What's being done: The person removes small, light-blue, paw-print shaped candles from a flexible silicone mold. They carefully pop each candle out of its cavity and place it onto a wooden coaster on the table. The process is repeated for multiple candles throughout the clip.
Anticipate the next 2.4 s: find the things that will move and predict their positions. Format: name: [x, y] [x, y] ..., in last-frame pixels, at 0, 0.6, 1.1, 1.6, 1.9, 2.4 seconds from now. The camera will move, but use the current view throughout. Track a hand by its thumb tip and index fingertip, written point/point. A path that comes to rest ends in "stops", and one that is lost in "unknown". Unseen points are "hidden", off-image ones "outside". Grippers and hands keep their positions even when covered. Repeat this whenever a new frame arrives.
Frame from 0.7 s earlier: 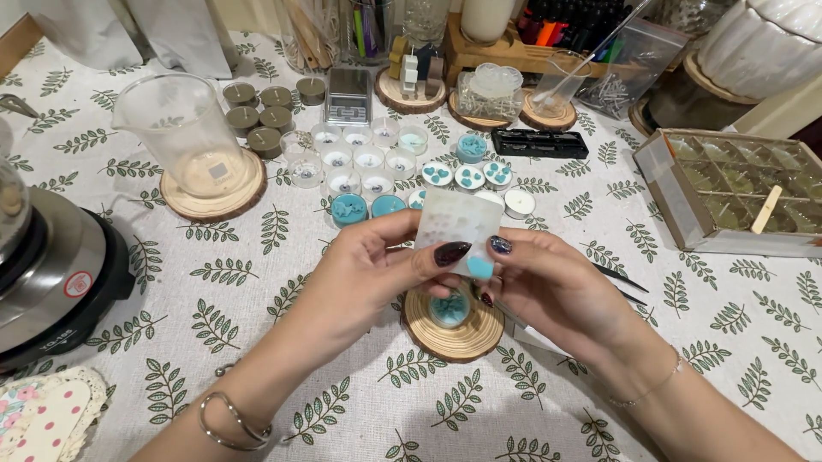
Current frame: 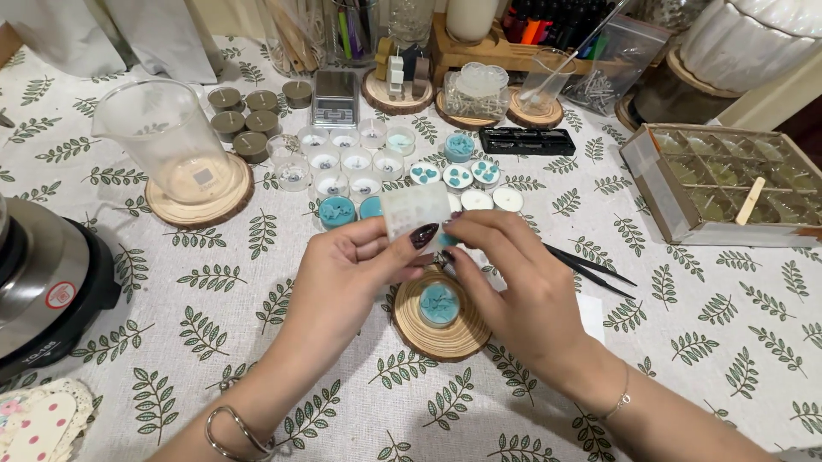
translucent white silicone mold: [417, 218] [417, 219] [420, 218] [403, 206] [366, 262] [355, 279]
small light-blue paw-print wax piece: [447, 239] [451, 234] [451, 237] [472, 234] [472, 231] [438, 259]
left hand: [412, 240]/[427, 226] [418, 244]/[431, 232] [419, 241]/[429, 222] [403, 225]/[414, 209] [361, 250]/[357, 231] [356, 235]/[338, 231]
right hand: [457, 253]/[455, 227] [455, 254]/[450, 226] [450, 252]/[459, 227] [469, 243]/[476, 228] [476, 246]/[468, 226] [462, 264]/[444, 252]

